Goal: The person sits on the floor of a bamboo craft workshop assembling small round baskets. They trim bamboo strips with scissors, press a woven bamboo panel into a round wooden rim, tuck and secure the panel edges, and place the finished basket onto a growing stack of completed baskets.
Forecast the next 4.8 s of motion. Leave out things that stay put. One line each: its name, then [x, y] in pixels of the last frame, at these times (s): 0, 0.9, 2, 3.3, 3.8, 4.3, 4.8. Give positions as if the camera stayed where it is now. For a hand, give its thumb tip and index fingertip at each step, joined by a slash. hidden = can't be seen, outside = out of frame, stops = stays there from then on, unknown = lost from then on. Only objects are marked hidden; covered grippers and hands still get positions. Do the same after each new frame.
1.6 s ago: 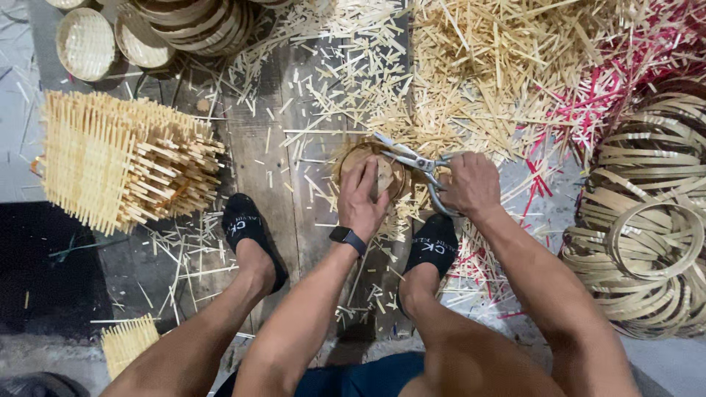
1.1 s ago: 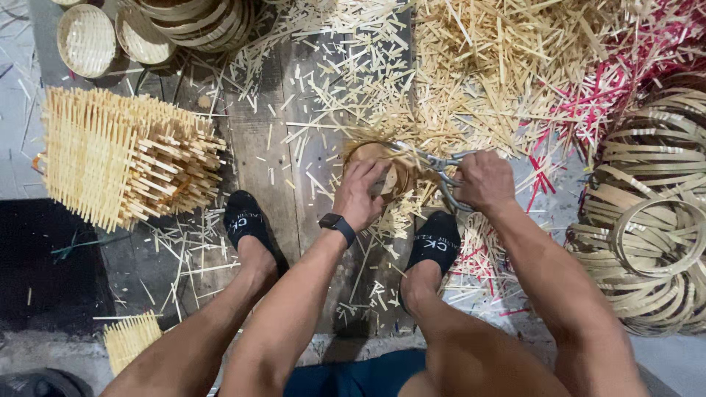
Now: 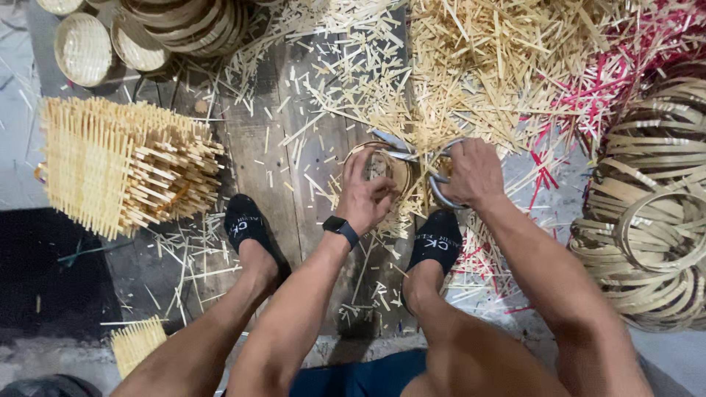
metal scissors: [425, 161] [507, 135] stops
small round bamboo basket: [377, 173] [387, 189] [383, 171] outside stops
round wooden mold block: [378, 171] [384, 193] [392, 183] [379, 192] [345, 175] [330, 190] [330, 190]
square woven bamboo panel: [88, 165] [88, 165] [88, 165] [88, 165] [88, 165] [66, 140] [283, 143]
left hand: [391, 196]/[392, 185] [370, 171]/[363, 164] [364, 190]/[365, 180] [338, 130]/[334, 127] [279, 136]/[258, 121] [129, 144]/[119, 139] [328, 184]/[334, 169]
right hand: [441, 171]/[458, 154] [411, 177]/[415, 176] [424, 176]/[417, 189] [424, 179]/[408, 183] [403, 175]/[399, 173] [413, 178]/[408, 183] [437, 161]/[418, 170]

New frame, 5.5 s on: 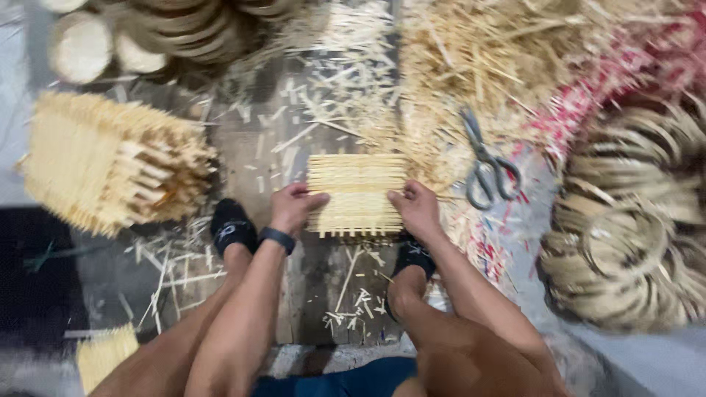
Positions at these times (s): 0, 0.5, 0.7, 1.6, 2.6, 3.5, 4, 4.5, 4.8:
bamboo rim ring: [624, 236] [624, 236] [624, 236] [478, 271] [446, 259] [366, 196] [367, 200] [362, 186] [359, 187]
thin bamboo ring: hidden hidden hidden [455, 233] [485, 163] stops
left hand: [325, 198]/[316, 190] [294, 202]/[277, 188] [263, 193]/[248, 182] [452, 195]/[463, 197] [375, 152]/[389, 205] [333, 140]/[338, 149] [344, 150]/[334, 167] [329, 178]/[323, 173] [327, 184]/[322, 177]
right hand: [390, 194]/[395, 193] [599, 258]/[626, 259] [628, 273]/[635, 279] [480, 241]/[480, 230] [404, 210]/[407, 196] [390, 142]/[407, 174] [393, 152]/[403, 174] [393, 177]/[399, 173] [391, 182]/[397, 175]

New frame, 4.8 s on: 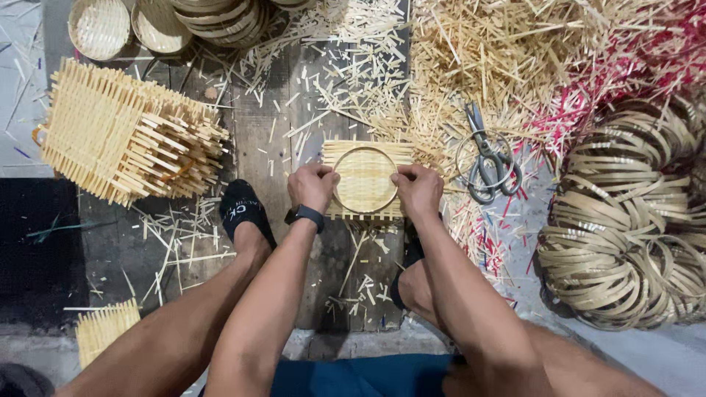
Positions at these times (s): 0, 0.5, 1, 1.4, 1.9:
left hand: [334, 175]/[329, 168] [333, 176]/[325, 170] [332, 178]/[326, 172] [347, 157]/[343, 155] [370, 150]/[364, 153]
right hand: [396, 176]/[402, 170] [395, 177]/[398, 173] [394, 180]/[398, 177] [395, 177]/[398, 189] [362, 213]/[364, 228]

